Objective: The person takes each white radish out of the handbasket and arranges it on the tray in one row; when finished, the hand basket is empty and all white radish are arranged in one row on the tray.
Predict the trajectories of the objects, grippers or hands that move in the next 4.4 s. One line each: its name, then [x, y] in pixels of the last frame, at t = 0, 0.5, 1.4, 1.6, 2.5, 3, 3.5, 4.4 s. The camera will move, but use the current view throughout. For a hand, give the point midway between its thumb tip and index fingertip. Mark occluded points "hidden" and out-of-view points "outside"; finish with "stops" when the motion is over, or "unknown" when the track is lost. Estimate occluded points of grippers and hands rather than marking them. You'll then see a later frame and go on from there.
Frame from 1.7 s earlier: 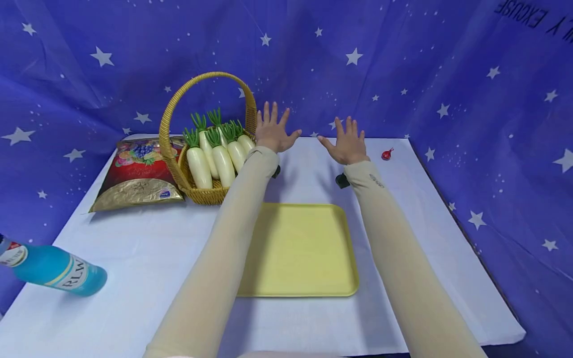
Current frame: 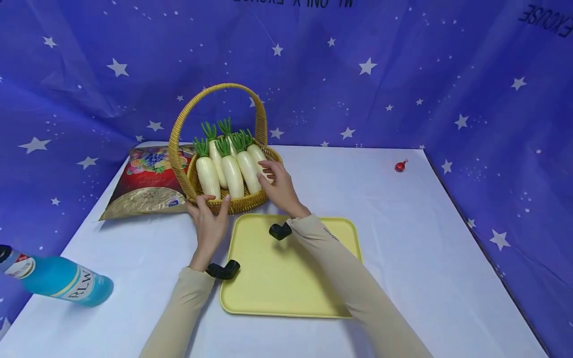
white radish with green top: [249, 171] [245, 169] [245, 167] [244, 167] [248, 162] [251, 177] [248, 254] [240, 264]
right hand: [256, 168] [247, 161] [245, 164] [246, 164] [251, 150] [260, 166] [253, 238] [247, 242]

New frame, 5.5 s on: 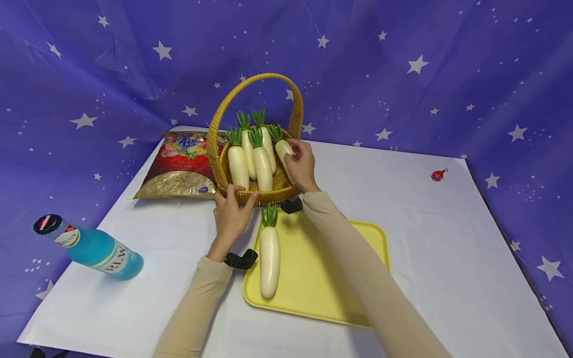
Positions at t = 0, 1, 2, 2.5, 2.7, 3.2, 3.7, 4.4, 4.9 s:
white radish with green top: [286, 156] [287, 156] [284, 160] [282, 161] [283, 159] [283, 154] [299, 173] [300, 260] [286, 267]
right hand: [286, 146] [275, 160] [275, 162] [274, 157] [275, 153] [282, 147] [299, 167] [297, 252] [287, 262]

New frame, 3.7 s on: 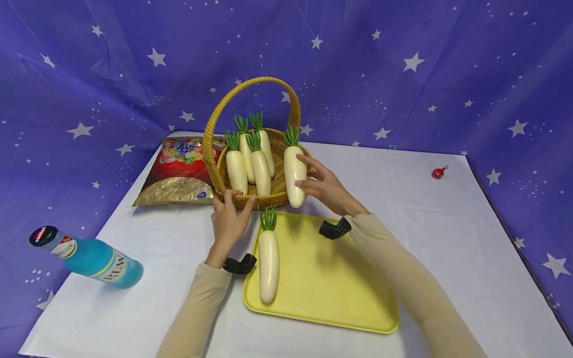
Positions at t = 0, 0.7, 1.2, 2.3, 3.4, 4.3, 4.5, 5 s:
white radish with green top: [295, 176] [298, 264] [285, 271] stops
right hand: [296, 169] [295, 256] [286, 266] [276, 178] [261, 164] stops

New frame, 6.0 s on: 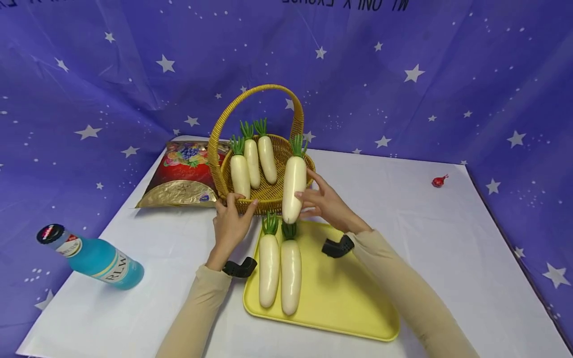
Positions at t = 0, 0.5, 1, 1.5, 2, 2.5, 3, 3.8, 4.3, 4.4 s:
white radish with green top: [294, 189] [314, 270] [306, 285] stops
right hand: [299, 181] [318, 257] [313, 276] [313, 275] [307, 260] [296, 204] [279, 157] [275, 147] [269, 158] [267, 160]

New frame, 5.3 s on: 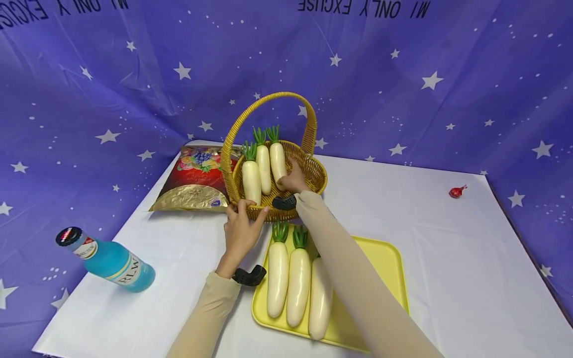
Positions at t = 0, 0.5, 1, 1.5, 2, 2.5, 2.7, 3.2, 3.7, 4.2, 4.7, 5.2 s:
white radish with green top: [278, 165] [276, 166] [275, 164] [280, 159] [323, 188] [354, 261] [351, 283] [346, 295] [338, 303] stops
right hand: [282, 168] [280, 167] [278, 164] [288, 162] [332, 193] [364, 267] [363, 291] [354, 304] [351, 292] [335, 247] [287, 183] [262, 172]

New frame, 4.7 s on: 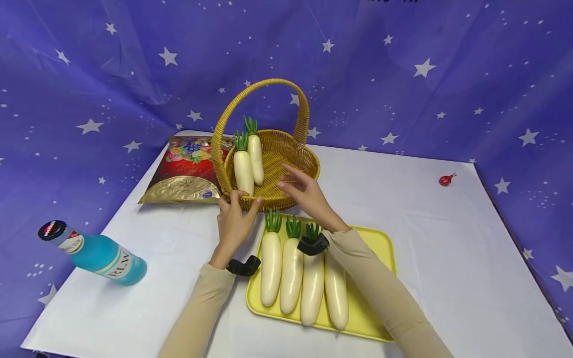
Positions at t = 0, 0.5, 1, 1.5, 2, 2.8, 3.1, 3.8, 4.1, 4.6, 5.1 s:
white radish with green top: [244, 172] [244, 172] [243, 172] [243, 172] [242, 170] [243, 169] [245, 168] [253, 168] [270, 160] [356, 205] [373, 277]
right hand: [280, 174] [254, 163] [244, 165] [240, 170] [239, 171] [241, 170] [241, 168] [256, 160] [277, 152] [362, 198] [380, 268]

